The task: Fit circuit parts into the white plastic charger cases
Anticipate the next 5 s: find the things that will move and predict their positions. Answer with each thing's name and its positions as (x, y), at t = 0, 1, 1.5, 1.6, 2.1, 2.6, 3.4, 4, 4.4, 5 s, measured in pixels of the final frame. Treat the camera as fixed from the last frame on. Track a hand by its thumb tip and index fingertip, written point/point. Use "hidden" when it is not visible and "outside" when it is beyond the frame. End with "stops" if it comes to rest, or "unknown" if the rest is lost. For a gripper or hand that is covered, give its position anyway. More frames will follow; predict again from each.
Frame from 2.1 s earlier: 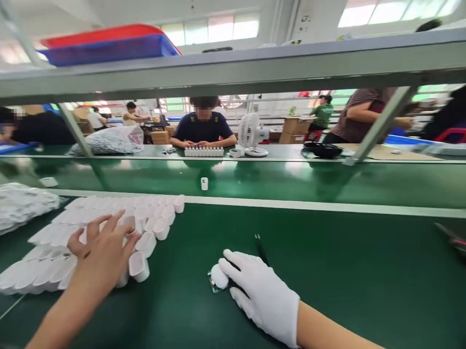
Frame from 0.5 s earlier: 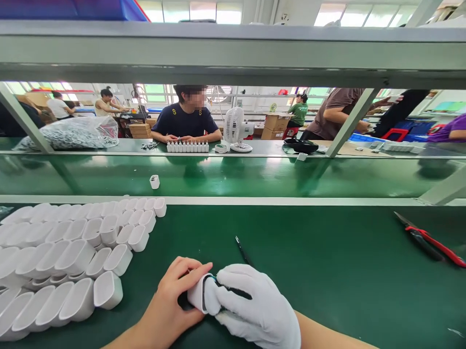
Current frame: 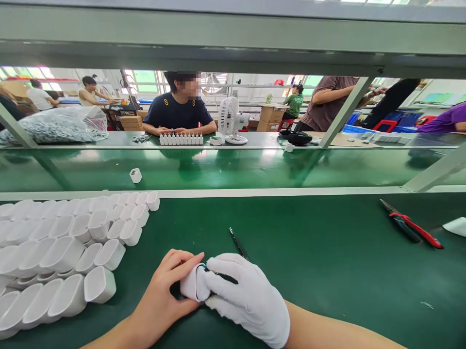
white plastic charger case: (191, 283) (203, 309) (204, 292) (202, 281) (201, 265) (204, 269) stops
circuit board with white cap: (202, 283) (212, 304) (205, 291) (204, 281) (201, 262) (204, 263) stops
black tweezers: (239, 244) (239, 244) (239, 244) (239, 244) (222, 234) hidden hidden hidden hidden hidden
left hand: (193, 283)/(207, 253) (210, 306)/(221, 278) (206, 301)/(211, 265) (203, 289)/(208, 258) (201, 270)/(205, 250) (203, 280)/(214, 260) (207, 280)/(206, 279) (207, 281)/(212, 270) (206, 281)/(211, 264) (204, 282)/(212, 265)
right hand: (208, 296)/(201, 280) (202, 314)/(204, 298) (219, 263)/(212, 256) (231, 244)/(230, 235) (226, 234)/(222, 232) (236, 254)/(221, 251) (233, 262)/(221, 255) (231, 260)/(219, 260) (232, 258)/(221, 257) (227, 259)/(213, 259)

